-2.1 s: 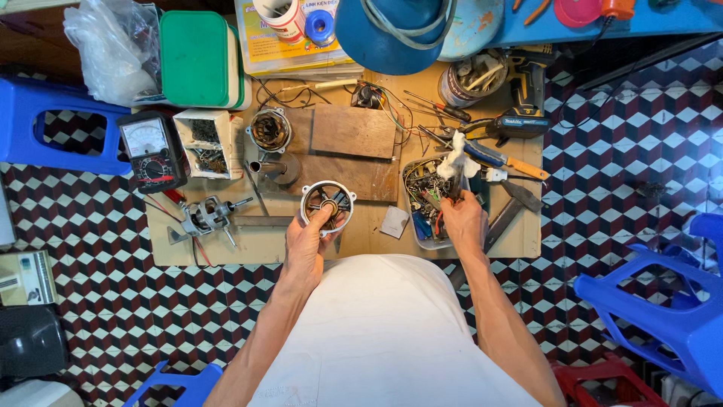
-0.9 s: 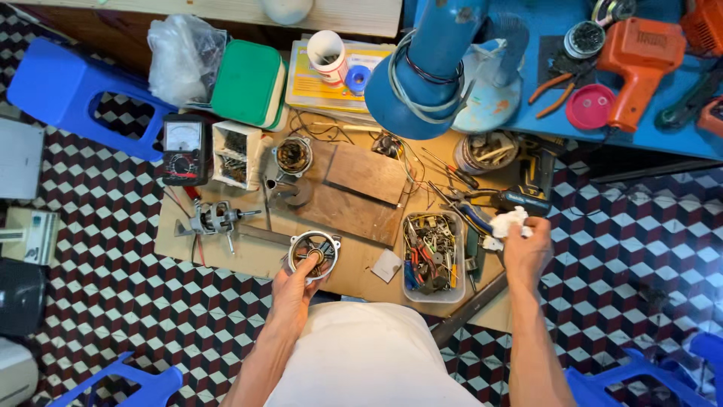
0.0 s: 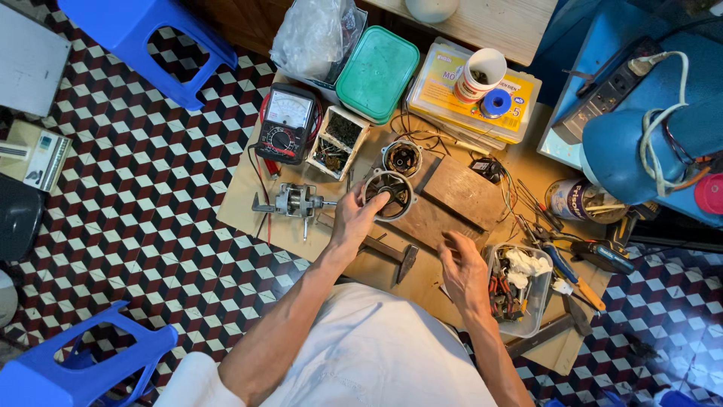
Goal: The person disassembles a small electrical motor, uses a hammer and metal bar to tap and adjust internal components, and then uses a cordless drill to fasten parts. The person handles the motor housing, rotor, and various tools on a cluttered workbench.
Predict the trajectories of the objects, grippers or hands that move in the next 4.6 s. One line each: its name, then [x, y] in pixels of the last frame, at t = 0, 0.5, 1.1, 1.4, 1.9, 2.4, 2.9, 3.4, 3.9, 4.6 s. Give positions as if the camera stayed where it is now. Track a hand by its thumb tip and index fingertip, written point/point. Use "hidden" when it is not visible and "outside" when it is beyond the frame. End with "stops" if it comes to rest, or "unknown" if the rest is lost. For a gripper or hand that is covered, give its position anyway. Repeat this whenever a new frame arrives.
round metal motor end cover: [387, 196] [400, 185] [402, 181] [403, 179] [400, 177] [398, 178] [405, 174] [404, 180] [402, 177] [401, 175]
left hand: [384, 195]/[382, 185] [394, 182]/[394, 164] [396, 180]/[396, 159] [396, 180]/[396, 159] [393, 176]/[394, 156] [391, 163]/[389, 156] [388, 155]/[392, 158] [397, 178]/[392, 160] [399, 173]/[392, 156] [391, 176]/[388, 156]
right hand: [441, 247]/[447, 233] [417, 189]/[421, 176] [420, 185]/[418, 173] [421, 182]/[420, 170] [451, 231]/[444, 232] [427, 256]/[425, 255] [405, 257]/[402, 259] [405, 258]/[402, 261] [403, 260]/[400, 262] [416, 267]/[412, 268]

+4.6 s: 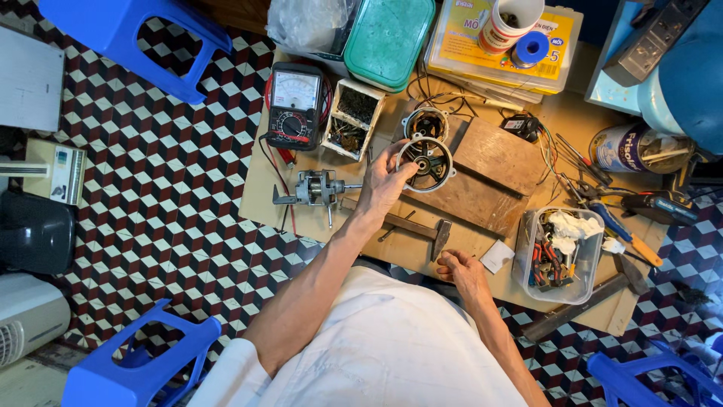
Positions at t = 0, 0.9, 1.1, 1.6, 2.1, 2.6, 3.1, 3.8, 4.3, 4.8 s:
left hand: [414, 167]/[408, 144] [417, 165]/[410, 145] [419, 161]/[410, 148] [420, 162]/[410, 147] [421, 164]/[414, 150] [420, 162]/[415, 146] [421, 163]/[417, 143] [416, 168]/[413, 144] [410, 157]/[408, 145] [394, 231]/[397, 216]
right hand: [447, 254]/[442, 255] [443, 251]/[439, 252] [441, 251]/[436, 253] [440, 253]/[436, 254] [443, 254]/[438, 253] [446, 255]/[440, 255] [446, 254]/[440, 253] [446, 257]/[441, 256] [446, 258]/[441, 259] [458, 265]/[452, 265]

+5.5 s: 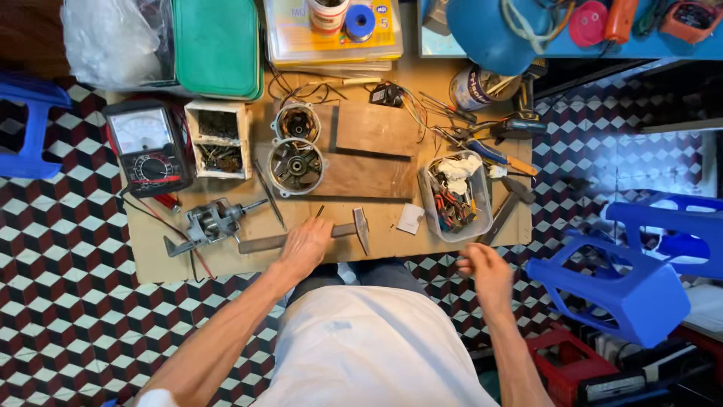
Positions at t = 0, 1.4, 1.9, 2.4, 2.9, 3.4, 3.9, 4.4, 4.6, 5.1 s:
hammer with gray head and wooden handle: [313, 235] [310, 238] [186, 203] [232, 177] [243, 162] [252, 162] [269, 155] [268, 146] [265, 135] [278, 144]
hammer with black head and dark handle: [502, 216] [449, 188] [365, 149] [445, 170] [438, 167] [421, 168] [422, 163] [353, 131] [339, 123] [336, 142]
left hand: [322, 245]/[324, 233] [288, 222]/[272, 213] [299, 203]/[294, 185] [282, 177]/[267, 167] [288, 176]/[270, 171] [289, 174]/[272, 167] [296, 173]/[282, 166] [297, 166]/[279, 149] [298, 164]/[279, 149] [293, 162]/[266, 137]
right hand: [473, 250]/[467, 247] [432, 219]/[412, 195] [335, 187]/[325, 168] [416, 189]/[421, 168] [414, 196]/[418, 170] [399, 199]/[404, 170] [405, 196]/[412, 176] [372, 186]/[354, 120] [358, 170]/[339, 101] [367, 188]/[340, 104]

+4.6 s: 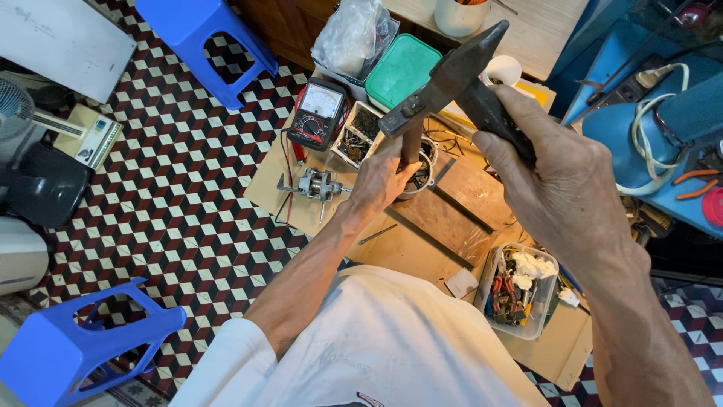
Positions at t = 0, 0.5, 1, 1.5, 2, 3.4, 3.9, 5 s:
round metal motor end cover: [413, 174] [413, 174] [413, 174] [413, 174] [413, 174] [413, 174] [408, 92] [537, 148]
hammer with gray head and wooden handle: [411, 133] [412, 147] [418, 133] [405, 125] [318, 186] [405, 201] stops
hammer with black head and dark handle: [486, 111] [478, 114] [551, 48] [535, 114] [470, 260] [540, 301] [545, 299] [545, 299]
left hand: [418, 167]/[413, 149] [414, 167]/[408, 139] [418, 164]/[409, 152] [413, 161]/[406, 144] [353, 220]/[348, 217] [414, 177]/[403, 150] [396, 102]/[387, 98] [506, 196]/[509, 195]
right hand: [482, 144]/[496, 94] [483, 150]/[498, 89] [522, 115]/[562, 38] [518, 151]/[540, 96] [460, 267]/[474, 249] [505, 288]/[537, 287] [481, 275]/[500, 275] [502, 183]/[537, 169]

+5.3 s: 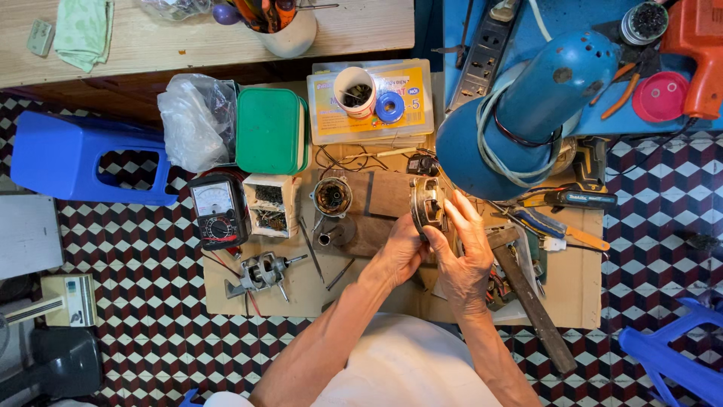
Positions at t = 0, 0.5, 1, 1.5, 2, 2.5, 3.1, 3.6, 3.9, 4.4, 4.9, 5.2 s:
left hand: [440, 223]/[439, 216] [442, 219]/[447, 209] [444, 227]/[456, 221] [441, 229]/[459, 228] [437, 228]/[456, 231] [442, 223]/[468, 219] [439, 216]/[447, 212] [421, 200]/[411, 208] [424, 199]/[411, 211] [423, 187]/[411, 210] [423, 192]/[415, 214] [429, 197]/[410, 203]
right hand: [425, 229]/[447, 200] [421, 238]/[444, 209] [411, 237]/[454, 202] [412, 238]/[453, 208] [411, 237]/[452, 208] [415, 225]/[449, 202] [438, 222]/[455, 203] [472, 218]/[461, 197] [478, 211]/[461, 199] [480, 205]/[461, 195] [475, 207]/[468, 195] [468, 208]/[462, 195]

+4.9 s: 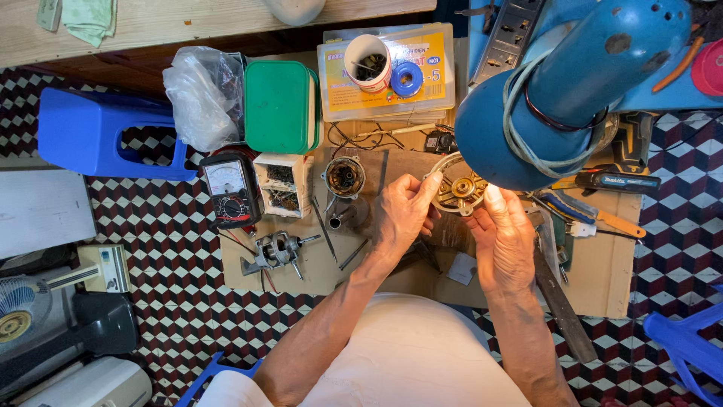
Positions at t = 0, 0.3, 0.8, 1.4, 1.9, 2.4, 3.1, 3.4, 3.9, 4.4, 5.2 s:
round metal motor end cover: [460, 185] [460, 186] [456, 190] [454, 193] [458, 191] [443, 190] [431, 189] [433, 191] [434, 196] [430, 200] [446, 245]
left hand: [437, 176]/[429, 198] [443, 181]/[423, 187] [451, 197]/[453, 187] [455, 201]/[453, 192] [456, 198]/[451, 187] [412, 189]/[444, 192] [422, 196]/[424, 190] [424, 194]/[427, 189] [411, 183]/[425, 186] [411, 191]/[424, 194] [445, 284]/[450, 254]
right hand: [495, 193]/[488, 180] [486, 195]/[480, 180] [484, 193]/[475, 183] [478, 195]/[474, 186] [466, 203]/[478, 182] [433, 214]/[461, 183] [456, 200]/[464, 176] [454, 201]/[464, 178] [455, 202]/[463, 183] [453, 208]/[459, 187] [469, 261]/[465, 241]

